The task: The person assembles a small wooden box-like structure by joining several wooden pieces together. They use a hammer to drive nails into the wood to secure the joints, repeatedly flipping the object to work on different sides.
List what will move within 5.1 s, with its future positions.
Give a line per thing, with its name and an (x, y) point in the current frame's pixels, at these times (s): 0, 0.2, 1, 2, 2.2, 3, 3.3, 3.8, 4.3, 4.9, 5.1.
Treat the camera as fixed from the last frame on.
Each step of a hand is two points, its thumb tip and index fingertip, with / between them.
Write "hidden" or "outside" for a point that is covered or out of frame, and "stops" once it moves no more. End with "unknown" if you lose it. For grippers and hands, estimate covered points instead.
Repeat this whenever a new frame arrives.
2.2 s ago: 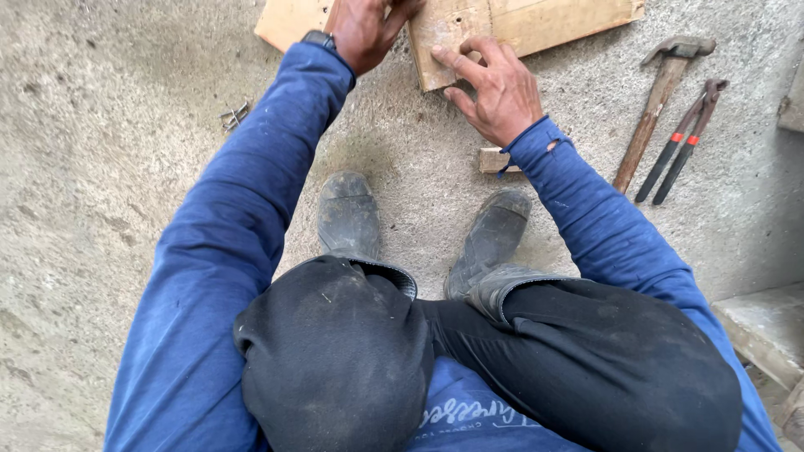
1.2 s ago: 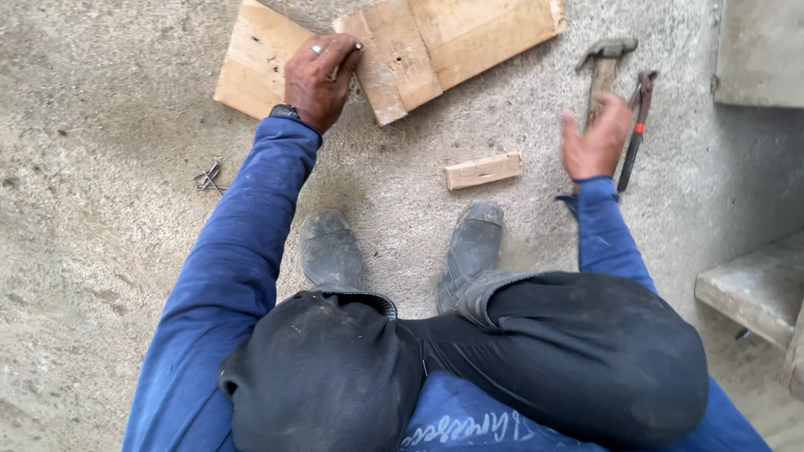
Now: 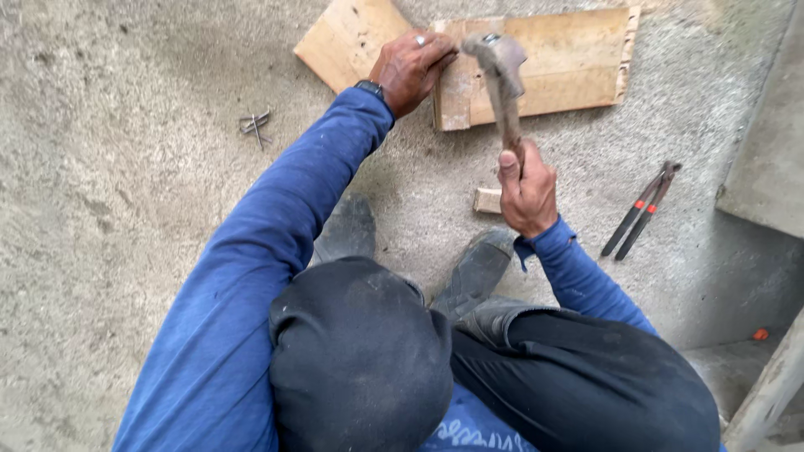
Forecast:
claw hammer with wooden handle: (505, 103) (511, 100) (490, 141) (498, 103) (532, 101) (580, 122) (542, 107) (603, 153) (500, 98) (581, 119) (591, 163)
left hand: (456, 53)/(457, 41) (454, 54)/(457, 43) (453, 87)/(455, 47) (447, 120)/(451, 17) (449, 118)/(453, 15) (451, 118)/(455, 14) (450, 120)/(456, 16) (453, 114)/(458, 11) (452, 117)/(456, 14) (461, 121)/(457, 4) (445, 144)/(465, 21)
right hand: (503, 150)/(504, 148) (506, 150)/(507, 156) (497, 176)/(504, 186) (518, 150)/(513, 156) (529, 159)/(520, 161) (538, 160)/(531, 159) (533, 159)/(524, 155) (534, 167)/(533, 164) (502, 142)/(512, 144) (565, 159)/(567, 168) (571, 181)/(582, 192)

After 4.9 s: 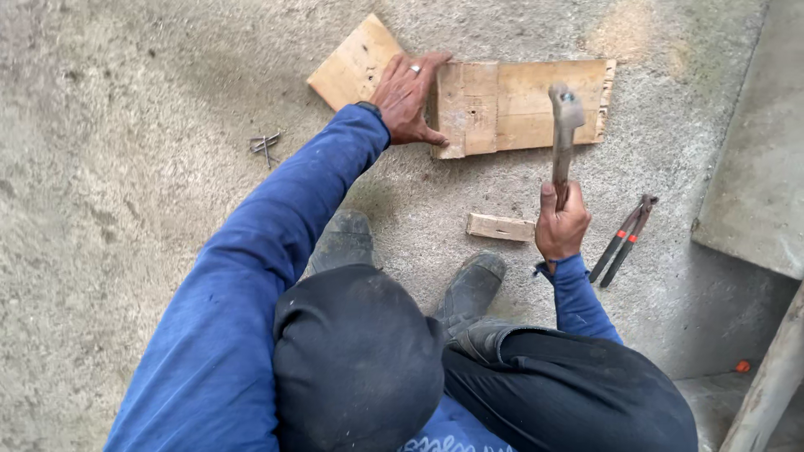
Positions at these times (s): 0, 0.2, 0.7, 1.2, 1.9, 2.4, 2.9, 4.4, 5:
claw hammer with wooden handle: (562, 153) (572, 194) (566, 197) (503, 198) (505, 191) (522, 185) (522, 184) (527, 198) (527, 200)
long wooden board with cleats and an orange face: (523, 107) (526, 105) (526, 105) (528, 108) (526, 107) (524, 105) (527, 126) (527, 110) (527, 110)
metal nail: hidden hidden hidden hidden hidden hidden hidden (364, 182) (411, 149)
left hand: (452, 152)/(451, 50) (437, 172)/(457, 64) (434, 164)/(459, 67) (430, 167)/(455, 68) (428, 165)/(453, 68) (427, 162)/(477, 139) (436, 162)/(482, 137) (377, 183)/(385, 178) (405, 191)/(401, 190)
right hand: (548, 189)/(550, 198) (555, 211)/(565, 222) (552, 219)/(544, 231) (513, 212)/(490, 237) (516, 213)/(495, 234) (530, 204)/(512, 226) (528, 206)/(511, 228) (531, 217)/(508, 233) unknown

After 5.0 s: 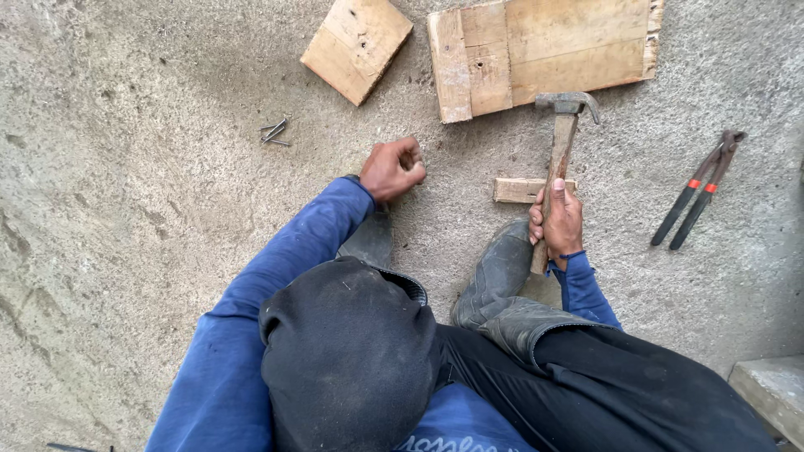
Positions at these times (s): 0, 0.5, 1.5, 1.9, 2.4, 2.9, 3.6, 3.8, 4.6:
claw hammer with wooden handle: (559, 157) (558, 159) (495, 146) (516, 153) (522, 154) (528, 157) (500, 143) (600, 145) (542, 158)
metal nail: (413, 119) (452, 83) (454, 104) (461, 103) (459, 103) (459, 103) hidden hidden hidden
left hand: (419, 164)/(415, 164) (450, 90)/(453, 87) (455, 104)/(453, 98) (458, 102)/(456, 97) (443, 41)/(416, 46) stops

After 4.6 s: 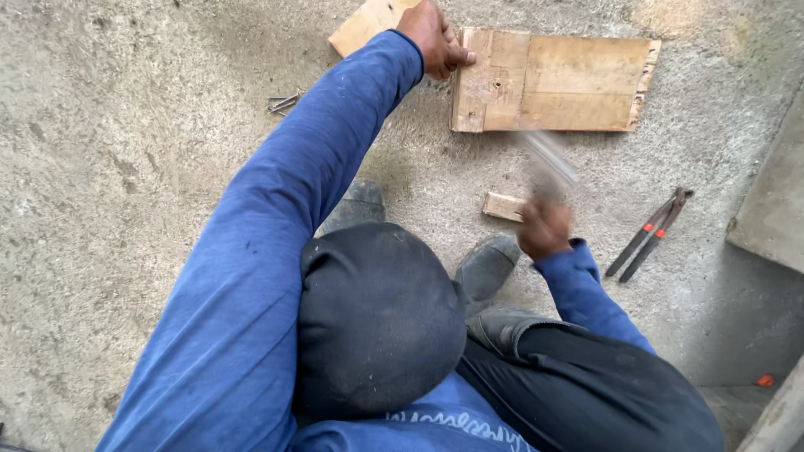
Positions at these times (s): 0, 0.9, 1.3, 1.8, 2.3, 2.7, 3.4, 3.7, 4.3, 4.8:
claw hammer with wooden handle: (546, 178) (558, 160) (572, 167) (632, 206) (612, 205) (623, 184) stops
long wooden board with cleats and an orange face: (555, 82) (554, 81) (551, 84) (555, 90) (549, 138) (550, 144) (512, 164) (511, 163) (520, 163) (512, 161)
left hand: (473, 58)/(449, 60) (476, 56)/(450, 51) (482, 57)/(450, 31) (495, 72)/(459, 15) (455, 153)/(452, 94) (446, 164)/(459, 114) (400, 175)/(425, 157) (412, 153)/(396, 129) (422, 157)/(416, 151) (418, 156)/(412, 149)
right hand: (526, 202)/(527, 202) (530, 193)/(532, 197) (554, 202)/(550, 207) (602, 221)/(590, 238) (584, 224)/(595, 238) (616, 216)/(617, 221) (578, 203)/(575, 192) (574, 204)/(574, 193) (585, 201)/(580, 193) (577, 200)/(576, 191)

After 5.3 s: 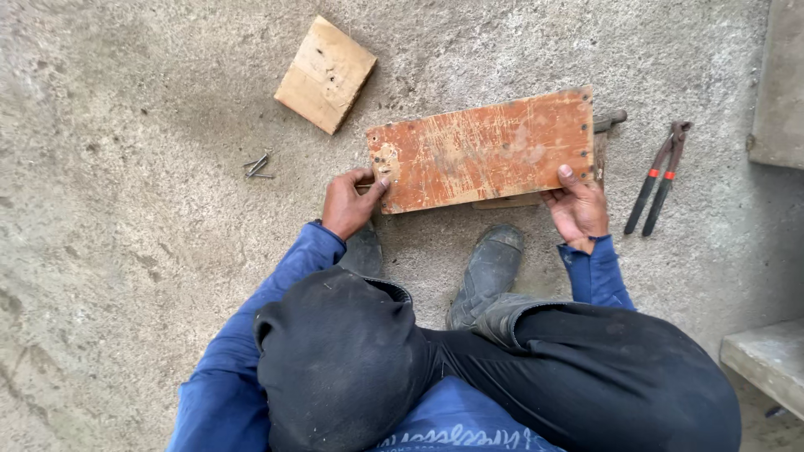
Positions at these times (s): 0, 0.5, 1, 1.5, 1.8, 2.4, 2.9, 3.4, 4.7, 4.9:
long wooden board with cleats and an orange face: (484, 151) (485, 108) (305, 87) (251, 108) (333, 110) (416, 143) (422, 149) stops
square wooden piece: (325, 75) (325, 75) (325, 75) (339, 76) (455, 56) (523, 103) (427, 67) (421, 62) (435, 70) (436, 70)
left hand: (389, 181)/(378, 170) (416, 201)/(420, 141) (278, 173)/(267, 140) (239, 197)/(237, 177) (307, 186)/(305, 164) (390, 205)/(378, 195) (396, 94)/(378, 74) (386, 81)/(370, 63) (386, 77)/(383, 59) (386, 78)/(382, 60)
right hand: (567, 170)/(563, 157) (576, 124)/(594, 99) (430, 98)/(437, 78) (356, 95)/(386, 56) (492, 70)/(509, 58) (552, 126)/(560, 117) (465, 94)/(479, 84) (457, 88)/(467, 74) (482, 87)/(491, 71) (482, 86)/(490, 68)

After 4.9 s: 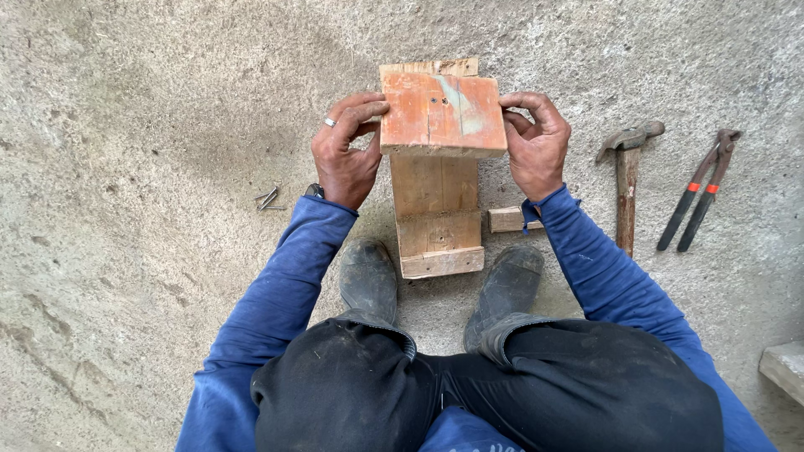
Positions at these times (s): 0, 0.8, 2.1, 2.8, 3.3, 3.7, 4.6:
long wooden board with cleats and an orange face: (435, 173) (435, 173) (446, 236) (406, 107) (406, 109) (401, 113) (413, 148)
square wooden piece: (442, 114) (433, 102) (460, 187) (489, 215) (494, 202) (501, 181) (515, 136)
left hand: (389, 122)/(384, 105) (397, 109)/(373, 94) (410, 210)/(387, 149) (403, 215)/(417, 198) (428, 210)/(441, 208) (434, 218)/(449, 198) (479, 189)/(482, 124)
right hand: (495, 117)/(504, 99) (476, 105)/(486, 89) (527, 196)/(534, 158) (523, 152)/(521, 123) (542, 137)/(526, 103) (500, 155)/(507, 121) (519, 178)/(532, 128)

